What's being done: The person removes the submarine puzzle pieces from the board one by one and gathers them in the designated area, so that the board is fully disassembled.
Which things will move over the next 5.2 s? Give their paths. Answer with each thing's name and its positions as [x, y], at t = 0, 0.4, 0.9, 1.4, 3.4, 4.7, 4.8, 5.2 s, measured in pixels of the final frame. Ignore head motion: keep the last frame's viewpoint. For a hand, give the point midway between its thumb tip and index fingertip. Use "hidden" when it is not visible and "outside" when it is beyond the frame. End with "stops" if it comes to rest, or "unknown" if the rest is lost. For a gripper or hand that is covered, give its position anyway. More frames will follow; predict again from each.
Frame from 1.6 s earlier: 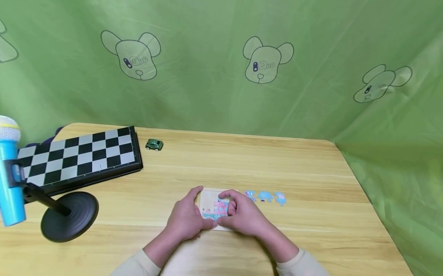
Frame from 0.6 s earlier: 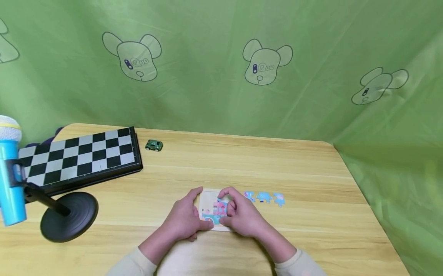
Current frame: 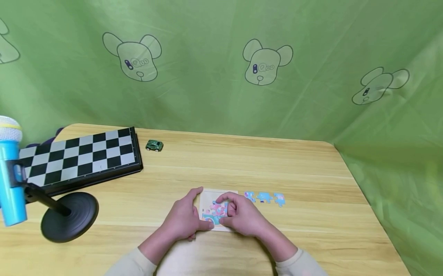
pink puzzle piece: [219, 209] [217, 212] [217, 211] [223, 209] [266, 213] stops
right hand: [229, 212] [228, 213] [229, 212] [235, 209] [279, 214] [238, 210] stops

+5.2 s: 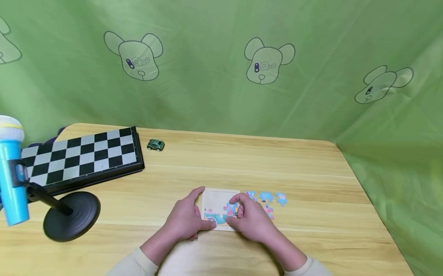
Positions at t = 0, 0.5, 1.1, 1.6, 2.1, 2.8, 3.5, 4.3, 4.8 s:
blue puzzle piece with pink tab: [231, 209] [232, 209] [228, 211] [232, 211] [261, 210] [281, 211] [284, 214] stops
right hand: [239, 210] [239, 210] [241, 211] [246, 213] [270, 211] [293, 212] [296, 212] [256, 210] [228, 213]

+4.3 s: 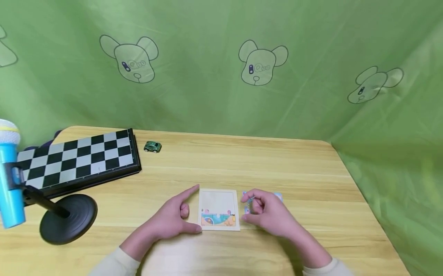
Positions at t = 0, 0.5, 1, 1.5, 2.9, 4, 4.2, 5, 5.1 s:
orange and teal corner puzzle piece with white arc: [207, 219] [207, 219] [207, 219] [207, 219] [205, 218] [226, 220] [234, 222] [251, 233] [251, 233]
right hand: [252, 209] [225, 213] [219, 216] [219, 217] [218, 219] [239, 221] [247, 223] [264, 233] [264, 234]

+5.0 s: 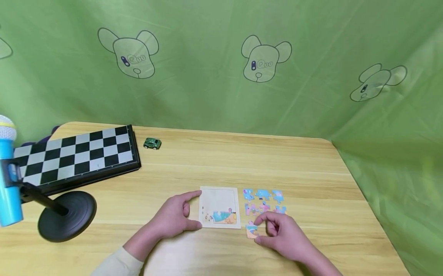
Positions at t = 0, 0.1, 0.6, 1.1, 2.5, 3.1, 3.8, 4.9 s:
right hand: [265, 232] [265, 232] [255, 223] [238, 218] [233, 219] stops

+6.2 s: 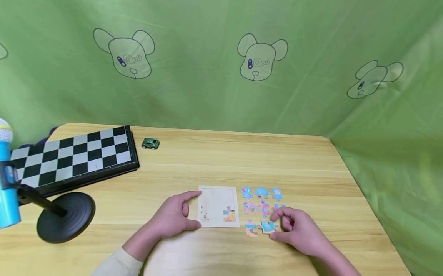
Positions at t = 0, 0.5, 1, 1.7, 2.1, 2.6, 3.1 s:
orange corner puzzle piece with pink tab: [229, 215] [229, 215] [229, 215] [228, 209] [227, 210] [232, 209] [255, 214]
right hand: [280, 227] [278, 225] [250, 216] [239, 207] [239, 210] [242, 209] [265, 214]

